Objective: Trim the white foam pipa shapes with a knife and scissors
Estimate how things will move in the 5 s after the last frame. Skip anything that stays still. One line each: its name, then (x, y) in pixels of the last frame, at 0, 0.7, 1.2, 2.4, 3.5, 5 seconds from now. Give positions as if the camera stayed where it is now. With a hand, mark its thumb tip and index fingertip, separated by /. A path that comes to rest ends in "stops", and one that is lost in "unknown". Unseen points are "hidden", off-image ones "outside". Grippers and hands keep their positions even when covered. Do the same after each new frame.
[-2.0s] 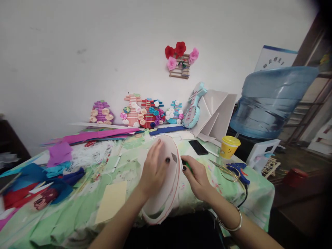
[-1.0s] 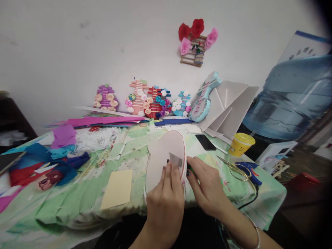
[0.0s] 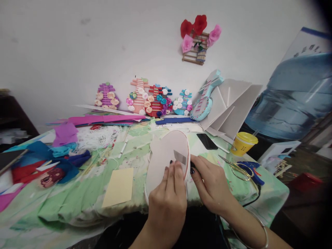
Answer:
white foam pipa shape: (167, 156) (165, 158) (171, 148) (176, 152) (178, 151) (178, 154)
green utility knife: (192, 165) (194, 159) (194, 159) (199, 161) (201, 162) (203, 162)
curved white foam strip: hidden hidden (150, 182) hidden (158, 186) (156, 182)
left hand: (176, 179)/(179, 166) (176, 178)/(178, 164) (179, 163)/(180, 154) (184, 169)/(184, 159) (188, 169)/(187, 161) (189, 173)/(188, 163)
right hand: (192, 171)/(184, 158) (196, 164)/(187, 152) (196, 168)/(189, 152) (202, 167)/(194, 154) (200, 169)/(194, 157) (205, 170)/(197, 155)

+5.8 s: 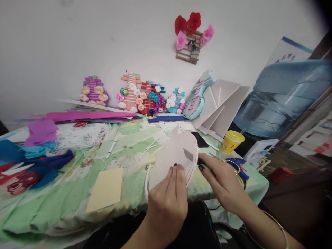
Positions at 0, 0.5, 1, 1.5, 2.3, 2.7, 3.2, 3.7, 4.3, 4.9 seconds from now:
white foam pipa shape: (174, 156) (175, 142) (171, 145) (173, 146) (173, 148) (172, 145) (171, 147) (173, 149) stops
green utility knife: (200, 162) (193, 161) (189, 159) (190, 160) (194, 159) (189, 164) (191, 163) (194, 162) stops
curved white foam strip: (147, 181) (149, 165) (149, 167) (148, 168) (149, 170) (146, 172) (146, 173) (146, 174) (148, 171) (147, 171)
left hand: (181, 180)/(183, 168) (177, 165)/(177, 157) (173, 165)/(173, 157) (175, 169)/(175, 159) (176, 175)/(179, 162) (178, 165)/(177, 162) (178, 167)/(176, 160) (179, 171)/(178, 161) stops
right hand: (202, 168)/(193, 156) (193, 170)/(188, 153) (189, 166)/(183, 151) (189, 166)/(184, 156) (193, 166)/(187, 154) (189, 170)/(183, 156) (191, 172)/(187, 155) (195, 170)/(190, 155) (193, 168)/(188, 156) (196, 168)/(190, 154)

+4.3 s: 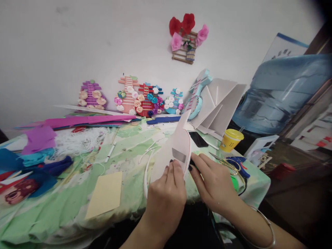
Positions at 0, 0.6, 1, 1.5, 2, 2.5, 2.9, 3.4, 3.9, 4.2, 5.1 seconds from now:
green utility knife: (192, 162) (193, 162) (187, 159) (187, 160) (189, 159) (191, 161) (191, 161) (184, 161) (188, 160) (191, 158) (188, 161)
left hand: (178, 175)/(178, 163) (178, 173)/(177, 163) (175, 163)/(176, 161) (173, 165)/(173, 157) (173, 169)/(173, 159) (176, 175)/(177, 165) (176, 171)/(177, 161) (171, 166)/(171, 160) (174, 170)/(175, 160) (173, 172)/(172, 161) (173, 167)/(173, 158)
right hand: (191, 169)/(185, 157) (194, 169)/(188, 155) (186, 164)/(182, 154) (188, 167)/(183, 153) (191, 166)/(185, 152) (190, 165)/(184, 156) (190, 167)/(184, 155) (184, 167)/(179, 153) (187, 166)/(181, 154) (192, 163)/(185, 151) (190, 166)/(182, 153)

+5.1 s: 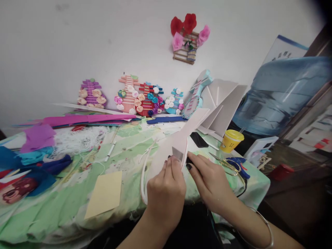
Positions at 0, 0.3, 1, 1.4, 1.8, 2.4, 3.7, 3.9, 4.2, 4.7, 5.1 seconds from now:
white foam pipa shape: (168, 151) (168, 152) (166, 153) (167, 151) (168, 156) (166, 155) (167, 157) (167, 157) (168, 154) (158, 137) (160, 142)
green utility knife: (190, 161) (193, 160) (190, 164) (192, 160) (193, 162) (194, 158) (196, 157) (195, 157) (197, 159) (201, 155) (193, 155)
curved white foam strip: (142, 174) (141, 174) (142, 174) (141, 175) (142, 175) (141, 174) (140, 174) (141, 174) (141, 171) (136, 151) (134, 160)
left hand: (175, 167)/(175, 158) (176, 169)/(177, 159) (175, 167)/(177, 164) (174, 165)/(176, 159) (179, 168)/(179, 160) (178, 173)/(178, 161) (179, 175)/(179, 163) (178, 174)/(178, 162) (174, 171)/(177, 159) (164, 152)/(163, 141) (176, 159)/(176, 147)
right hand: (191, 167)/(184, 153) (195, 167)/(187, 154) (189, 169)/(182, 157) (193, 167)/(185, 153) (193, 167)/(185, 155) (193, 163)/(186, 150) (197, 162)/(189, 151) (198, 164)/(189, 151) (199, 166)/(192, 151) (200, 158)/(192, 151) (180, 146)/(183, 147)

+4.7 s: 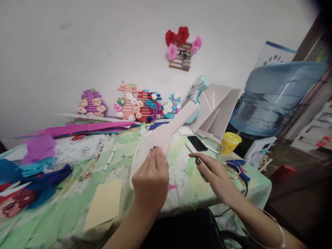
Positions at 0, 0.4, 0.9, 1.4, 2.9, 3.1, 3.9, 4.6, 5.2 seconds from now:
white foam pipa shape: (155, 144) (158, 149) (163, 159) (166, 175) (133, 127) (138, 130) (158, 142) (161, 137) (165, 141)
green utility knife: (198, 159) (190, 160) (191, 134) (192, 132) (200, 139) (196, 139) (189, 146) (191, 156) (174, 158)
curved white foam strip: (134, 158) (131, 168) (129, 179) (130, 192) (169, 135) (169, 141) hidden hidden (146, 138)
left hand: (161, 158)/(159, 147) (174, 164)/(173, 152) (166, 123)/(159, 128) (171, 124)/(167, 136) (107, 105)/(104, 116) unknown
right hand: (196, 163)/(189, 155) (177, 151)/(181, 152) (183, 138)/(177, 133) (184, 138)/(176, 134) (196, 128)/(198, 128) (191, 128)/(192, 129) (179, 137)/(183, 136) (186, 135)/(183, 138) (169, 160)/(166, 155)

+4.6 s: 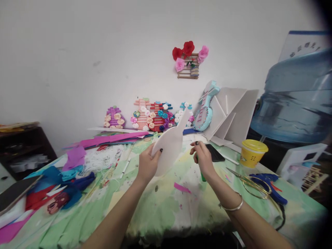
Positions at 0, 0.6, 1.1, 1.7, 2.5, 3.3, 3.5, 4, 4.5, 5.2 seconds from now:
white foam pipa shape: (168, 147) (172, 152) (173, 153) (174, 153) (172, 153) (171, 154) (170, 154) (173, 154) (172, 157) (172, 154)
green utility knife: (201, 168) (181, 170) (181, 171) (179, 170) (181, 172) (179, 172) (182, 173) (183, 171) (186, 172) (178, 170)
left hand: (162, 150)/(162, 145) (168, 174)/(173, 162) (174, 173)/(174, 159) (174, 172)/(175, 168) (173, 174)/(173, 167) (172, 176)/(172, 168) (171, 177)/(170, 168) (172, 182)/(172, 171) (172, 185)/(173, 173) (170, 171)/(168, 166)
right hand: (195, 145)/(192, 148) (175, 173)/(173, 167) (178, 175)/(176, 167) (176, 173)/(176, 169) (178, 176)/(177, 167) (177, 176)/(177, 167) (179, 176)/(178, 164) (180, 175)/(179, 164) (184, 174)/(181, 164) (177, 175)/(175, 164)

